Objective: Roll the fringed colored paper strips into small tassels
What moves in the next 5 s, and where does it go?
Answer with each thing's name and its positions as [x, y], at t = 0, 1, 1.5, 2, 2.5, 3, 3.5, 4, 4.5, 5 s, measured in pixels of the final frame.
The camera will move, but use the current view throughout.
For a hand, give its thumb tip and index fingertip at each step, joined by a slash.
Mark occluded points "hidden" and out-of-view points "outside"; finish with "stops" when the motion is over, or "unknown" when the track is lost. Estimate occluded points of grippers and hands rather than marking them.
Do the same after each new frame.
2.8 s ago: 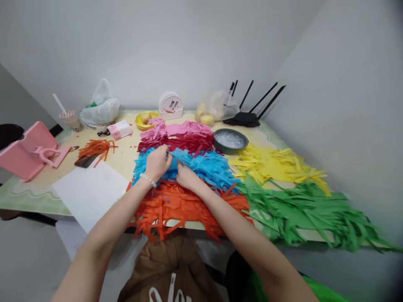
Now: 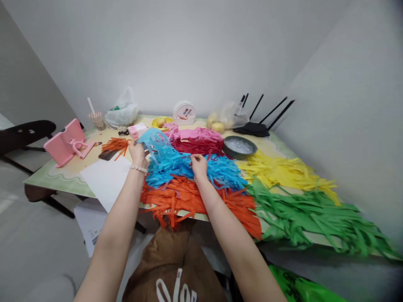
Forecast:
blue fringed paper strip: [153, 143] [98, 99] [175, 173] [193, 177] [200, 181] [195, 186] [195, 184] [196, 184] [195, 185] [192, 186]
left hand: [143, 141]/[141, 139] [61, 89]/[57, 69] [164, 168]/[174, 162] [170, 172]/[173, 170] [186, 175]/[189, 174] [176, 189]/[176, 192] [182, 184]/[174, 183] [183, 181]/[176, 187] [172, 179]/[180, 182] [179, 186]/[179, 176]
right hand: [184, 156]/[186, 154] [188, 147]/[188, 134] [178, 170]/[171, 158] [216, 170]/[210, 171] [221, 173]/[211, 167] [228, 191]/[211, 192] [211, 181]/[210, 179] [210, 183]/[211, 182] [215, 183]/[210, 185] [207, 186]/[204, 180]

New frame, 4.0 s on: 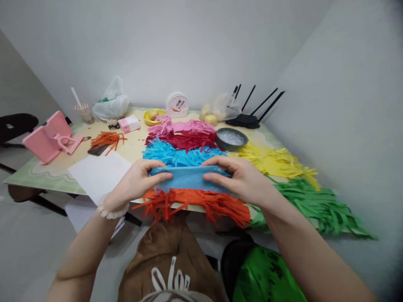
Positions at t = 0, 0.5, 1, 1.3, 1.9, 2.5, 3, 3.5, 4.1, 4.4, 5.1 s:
blue fringed paper strip: [188, 178] [187, 179] [184, 179] [183, 180] [182, 183] [181, 180] [181, 179] [178, 179] [178, 179] [179, 179] [188, 189]
left hand: [175, 175]/[168, 181] [164, 174]/[171, 177] [171, 180]/[170, 170] [171, 178]/[164, 188] [170, 182]/[167, 187] [161, 182]/[162, 192] [167, 179]/[162, 183] [164, 180]/[166, 186] [167, 180]/[168, 179] [166, 184]/[170, 183] [169, 184]/[176, 185]
right hand: [202, 175]/[203, 175] [206, 175]/[202, 177] [199, 179]/[196, 173] [196, 186]/[193, 172] [198, 183]/[198, 182] [200, 180]/[200, 186] [197, 180]/[197, 181] [196, 179]/[191, 184] [195, 180]/[189, 178] [195, 180]/[193, 182] [192, 189]/[180, 180]

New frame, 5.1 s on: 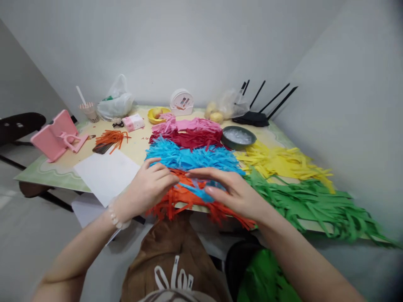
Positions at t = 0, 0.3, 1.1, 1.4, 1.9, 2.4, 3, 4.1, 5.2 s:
blue fringed paper strip: [192, 190] [180, 184] [153, 157] [147, 170] [172, 161] [168, 190] [165, 201] [167, 193] [169, 198]
left hand: [173, 184]/[180, 185] [174, 182]/[185, 181] [136, 131]/[136, 137] [145, 150]/[140, 148] [179, 154]/[180, 154] [178, 172]/[179, 174] [173, 176]/[171, 177] [172, 183]/[175, 186] [171, 185]/[171, 185]
right hand: [197, 190]/[184, 180] [182, 188]/[179, 191] [230, 118]/[227, 120] [226, 132]/[229, 130] [197, 149]/[195, 149] [182, 171]/[182, 173] [180, 178]/[172, 177] [178, 183]/[174, 181] [175, 183]/[173, 178]

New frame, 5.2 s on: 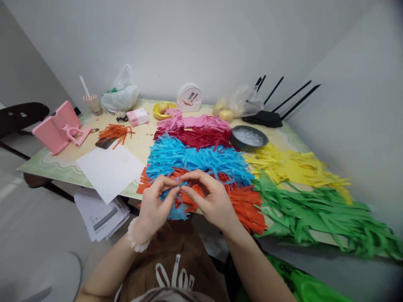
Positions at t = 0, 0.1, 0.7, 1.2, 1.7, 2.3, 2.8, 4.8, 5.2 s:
blue fringed paper strip: [175, 203] [175, 203] [168, 210] [164, 211] [78, 136] [106, 136] stops
dark red fringed paper strip: hidden hidden hidden hidden hidden [193, 134] [202, 135] [196, 117] [147, 97]
left hand: [178, 188]/[178, 188] [178, 188]/[179, 188] [175, 188]/[170, 194] [168, 192]/[165, 197] [104, 131]/[106, 131] [173, 123]/[176, 124] [193, 143]/[192, 140] [182, 101]/[183, 100] [131, 74]/[127, 73]
right hand: [183, 187]/[181, 181] [184, 186]/[183, 182] [198, 168]/[197, 170] [171, 179]/[172, 184] [183, 181]/[179, 184] [199, 136]/[195, 135] [219, 147]/[221, 145] [184, 139]/[185, 134] [188, 137]/[186, 133]

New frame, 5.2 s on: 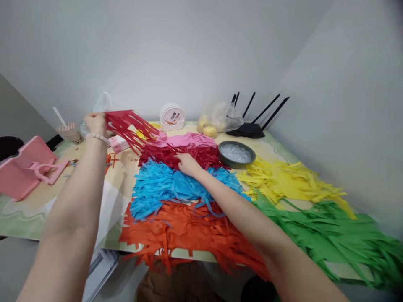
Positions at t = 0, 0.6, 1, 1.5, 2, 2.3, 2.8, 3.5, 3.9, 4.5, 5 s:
dark red fringed paper strip: [128, 126] [161, 204] [177, 227] [183, 247] [184, 250] [194, 266] [192, 263] [190, 262] [188, 275] [195, 263] [188, 265]
left hand: [106, 107]/[103, 106] [146, 208]/[148, 210] [155, 234]/[153, 237] [143, 244]/[158, 235] [170, 274]/[168, 235] [173, 265]/[158, 262] [174, 269]/[158, 267] [172, 263]/[157, 270] [165, 277]/[167, 266] [163, 261]/[176, 262] [156, 273]/[158, 272]
right hand: [175, 162]/[173, 158] [165, 209]/[157, 188] [200, 236]/[191, 231] [245, 259]/[207, 258] [244, 256]/[204, 255] outside/[198, 241] [211, 261]/[227, 273] [208, 261]/[218, 273] [215, 276]/[217, 275] [242, 281]/[209, 269] [230, 275]/[216, 287]

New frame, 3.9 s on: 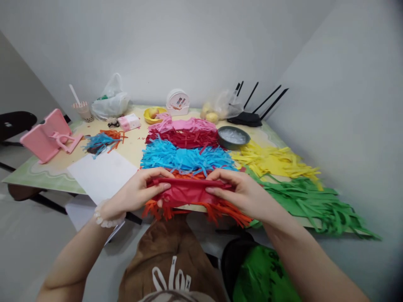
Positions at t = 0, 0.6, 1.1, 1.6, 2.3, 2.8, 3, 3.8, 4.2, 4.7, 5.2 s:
dark red fringed paper strip: [188, 190] [193, 184] [188, 184] [188, 185] [188, 184] [188, 186] [187, 185] [191, 192] [193, 186] stops
left hand: [174, 186]/[174, 187] [171, 186]/[180, 186] [168, 187]/[168, 188] [173, 183]/[173, 182] [170, 185]/[170, 189] [173, 184]/[172, 186] [173, 185]/[177, 183] [184, 191]/[189, 195] [183, 188]/[187, 188] [180, 183]/[181, 184] [180, 189]/[178, 188]
right hand: [206, 188]/[207, 191] [222, 186]/[202, 181] [215, 188]/[206, 192] [205, 186]/[200, 182] [210, 186]/[204, 190] [204, 187]/[202, 190] [204, 187]/[201, 187] [212, 195]/[199, 203] [212, 189]/[200, 192] [204, 185]/[198, 186] [203, 188]/[204, 192]

